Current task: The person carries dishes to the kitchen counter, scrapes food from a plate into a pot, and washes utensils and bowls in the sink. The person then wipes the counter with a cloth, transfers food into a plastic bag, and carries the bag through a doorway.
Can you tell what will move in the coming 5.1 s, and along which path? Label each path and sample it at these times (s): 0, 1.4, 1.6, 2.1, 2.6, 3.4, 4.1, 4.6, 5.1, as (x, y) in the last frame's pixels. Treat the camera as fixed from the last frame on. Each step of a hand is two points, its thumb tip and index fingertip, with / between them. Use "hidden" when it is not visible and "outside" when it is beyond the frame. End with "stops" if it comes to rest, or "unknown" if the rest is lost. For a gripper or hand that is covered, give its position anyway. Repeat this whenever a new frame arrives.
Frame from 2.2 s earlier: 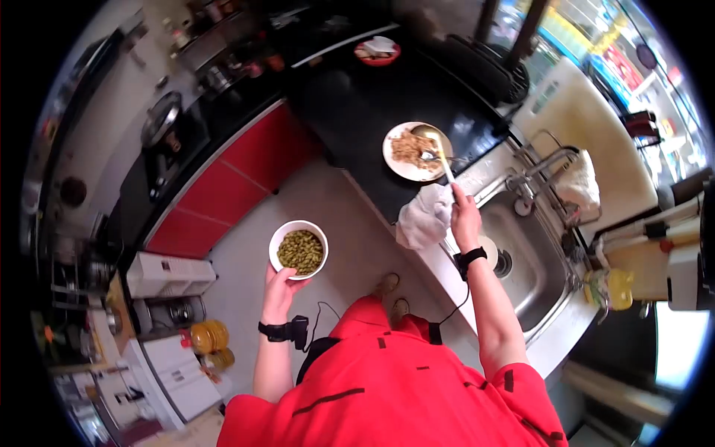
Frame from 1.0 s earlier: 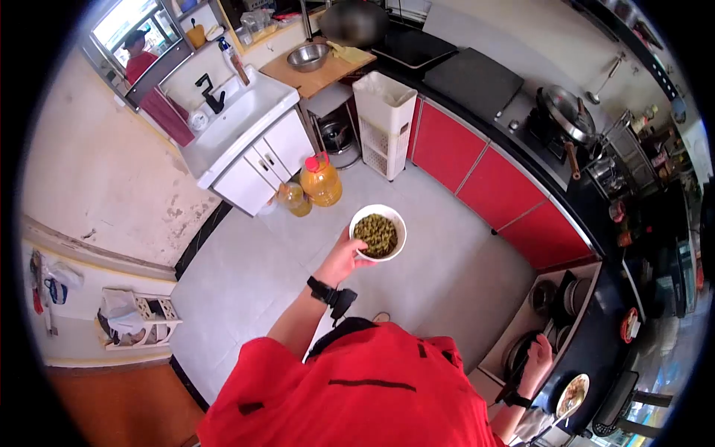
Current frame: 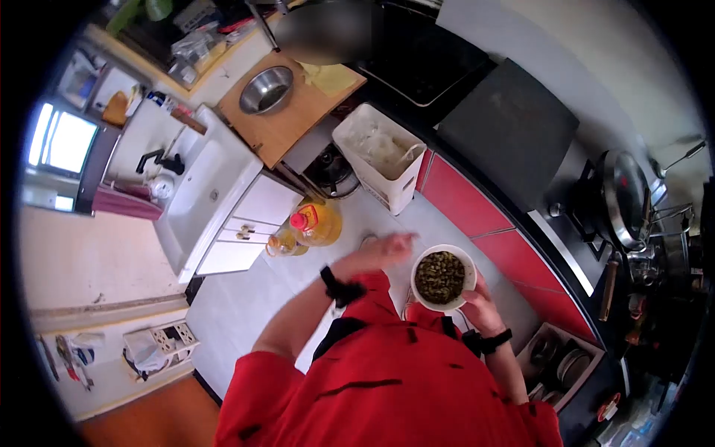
small white bowl: (444, 277) (416, 145) (415, 143) (395, 125) (372, 112) (383, 117) (376, 126) (466, 143) (497, 444)
clear plastic bag: (380, 145) (381, 96) (379, 94) (371, 91) (371, 85) (353, 104) (347, 110) (404, 109) (444, 144)
left hand: (404, 244)/(409, 227) (368, 106)/(373, 106) (377, 122)/(381, 120) (341, 94)/(351, 74) (342, 91)/(354, 73) (337, 101)/(343, 88) (335, 112)/(338, 96) (402, 135)/(409, 129) (492, 288)/(506, 281)
right hand: (466, 291)/(460, 259) (424, 136)/(436, 138) (422, 133)/(435, 136) (404, 117)/(410, 116) (368, 121)/(371, 98) (380, 117)/(395, 100) (368, 129)/(377, 106) (475, 144)/(487, 144) outside

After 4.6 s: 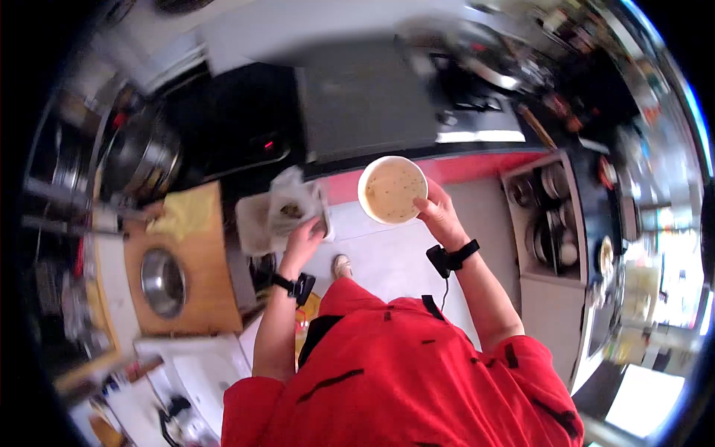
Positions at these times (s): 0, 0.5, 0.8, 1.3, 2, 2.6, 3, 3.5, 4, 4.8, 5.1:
small white bowl: (392, 190) (572, 295) (593, 332) (612, 327) (590, 317) (592, 312) (593, 309) stops
metal ladle with black handle: hidden (621, 261) (621, 261) (621, 261) (621, 261) (621, 261) (621, 261) (621, 261) (621, 260) (623, 277) (630, 291)
clear plastic bag: (293, 203) (365, 213) stops
left hand: (319, 228)/(316, 215) (498, 250)/(500, 235) (567, 262)/(569, 251) (612, 238)/(612, 233) (622, 252)/(620, 243) (606, 303)/(604, 293) (572, 309)/(569, 299) (561, 278)/(558, 267) (595, 266)/(592, 256) (589, 322)/(586, 313) (563, 353)/(558, 346)
right hand: (419, 196)/(411, 175) (597, 317)/(597, 308) (609, 345)/(608, 341) (624, 329)/(624, 328) (605, 315)/(601, 313) (612, 301)/(612, 297) (622, 290)/(624, 285) (615, 281)/(611, 284) (622, 280)/(623, 278) (617, 295)/(617, 295) (614, 296)/(614, 295)

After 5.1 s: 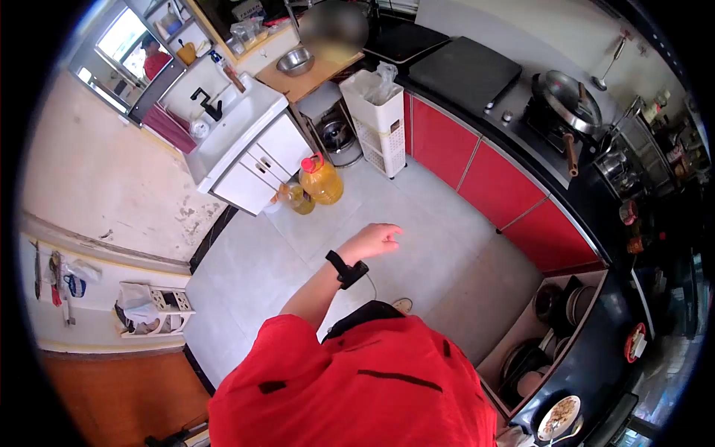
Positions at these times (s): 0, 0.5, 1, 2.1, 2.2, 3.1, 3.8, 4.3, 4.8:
metal ladle with black handle: (564, 436) (590, 400) (592, 408) (571, 436) (564, 442) outside outside outside (593, 413)
small metal spoon: (584, 391) (584, 391) (584, 391) (585, 405) (582, 406) hidden (512, 440) (556, 432) (609, 384)
left hand: (398, 243)/(402, 230) (445, 194)/(450, 187) (591, 331)/(594, 327) (600, 404)/(601, 405) (599, 406)/(599, 407) outside (539, 442)/(538, 443) (580, 428)/(578, 431) (623, 382)/(626, 388)
right hand: (543, 414)/(544, 417) (565, 407)/(563, 410) (578, 422)/(574, 426) (561, 444)/outside outside outside outside outside (585, 428)/(575, 428)

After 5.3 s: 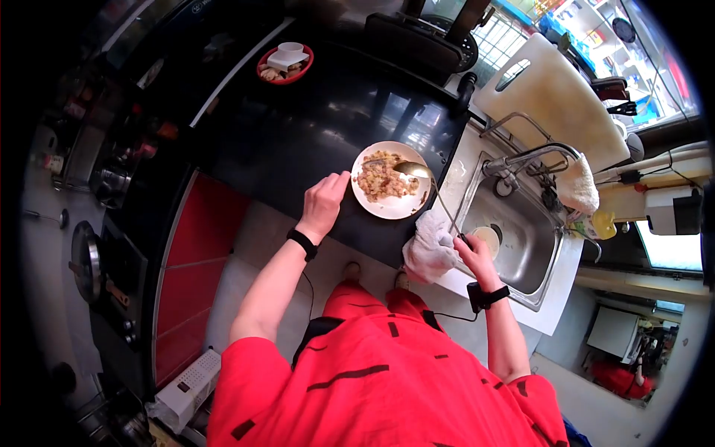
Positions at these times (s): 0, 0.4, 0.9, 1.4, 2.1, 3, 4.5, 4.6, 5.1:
small white bowl: (483, 242) (483, 242) (483, 242) (483, 242) (483, 242) (483, 242) (496, 236) (496, 234) (516, 216)
metal ladle with black handle: (436, 194) (427, 198) (418, 208) (418, 209) (430, 196) (519, 251) (510, 247) (511, 245) (514, 233)
small metal spoon: (366, 168) (378, 167) (376, 186) (380, 185) (378, 183) (498, 223) (491, 226) (489, 226) hidden
left hand: (342, 184)/(349, 174) (353, 196)/(363, 179) (355, 204)/(359, 196) (370, 197)/(365, 198) (370, 193)/(367, 198) (488, 227)/(480, 227) (494, 234)/(484, 222) (492, 228)/(482, 216) (517, 194)/(512, 180)
right hand: (455, 237)/(457, 248) (445, 240)/(450, 247) (445, 246)/(455, 245) (446, 245)/(456, 247) (456, 234)/(466, 236) (532, 273)/(538, 273) (529, 254)/(524, 252) (529, 251)/(525, 250) (528, 246)/(524, 242)

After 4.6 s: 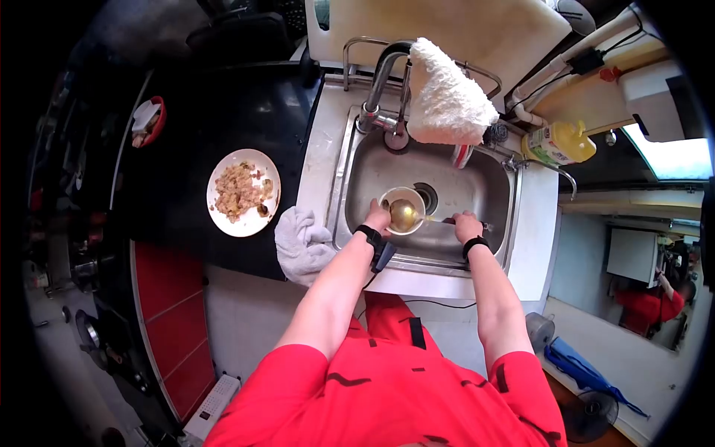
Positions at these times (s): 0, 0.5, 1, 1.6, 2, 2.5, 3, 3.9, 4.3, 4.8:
small white bowl: (401, 210) (405, 185) (405, 185) (405, 185) (407, 191) (403, 199) (413, 204) stops
metal ladle with black handle: (428, 218) (430, 200) (437, 214) stops
left hand: (387, 208)/(375, 194) (387, 158)/(375, 142) (393, 136)/(397, 135) (400, 162)/(407, 154) (392, 177)/(399, 167) (381, 190)/(388, 177) (394, 198)/(400, 185) (386, 180)/(385, 177) (229, 238)/(218, 232) (224, 231)/(220, 218)
right hand: (459, 218)/(454, 216) (458, 210)/(453, 204) (458, 155)/(462, 137) (462, 151)/(468, 141) (461, 154)/(466, 141) (454, 171)/(446, 157) (472, 187)/(461, 170) (443, 227)/(433, 208) (348, 275)/(344, 255) (327, 256)/(327, 243)

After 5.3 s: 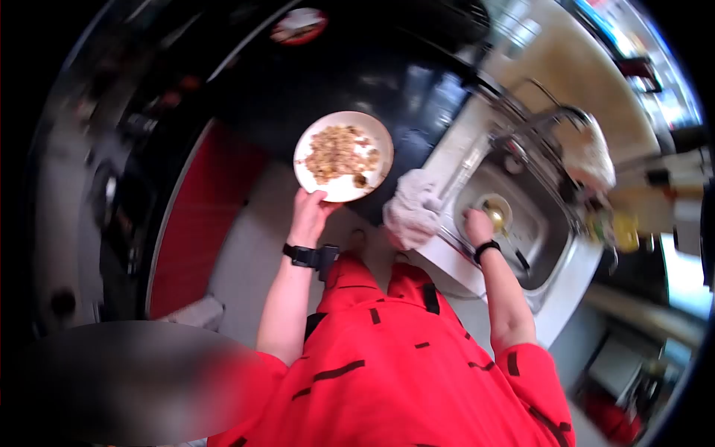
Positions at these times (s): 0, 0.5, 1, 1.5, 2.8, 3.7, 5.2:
white plate of food: (343, 156) (280, 327) (234, 401) (225, 409) (251, 382) (253, 375) (256, 346)
small metal spoon: hidden hidden (223, 385) (190, 395) hidden hidden (244, 356)
small black pot with wooden handle: hidden hidden hidden hidden hidden (221, 362) (234, 347)
left hand: (325, 191)/(324, 172) (273, 375)/(261, 357) (238, 428)/(231, 420) (227, 427)/(225, 423) (243, 395)/(245, 394) (246, 389)/(247, 387) (251, 357)/(250, 354)
right hand: (468, 219)/(466, 211) (496, 271)/(499, 262) (220, 388)/(220, 382) (176, 388)/(180, 389) (226, 367)/(228, 364) (233, 360)/(235, 358) (244, 351)/(242, 353)

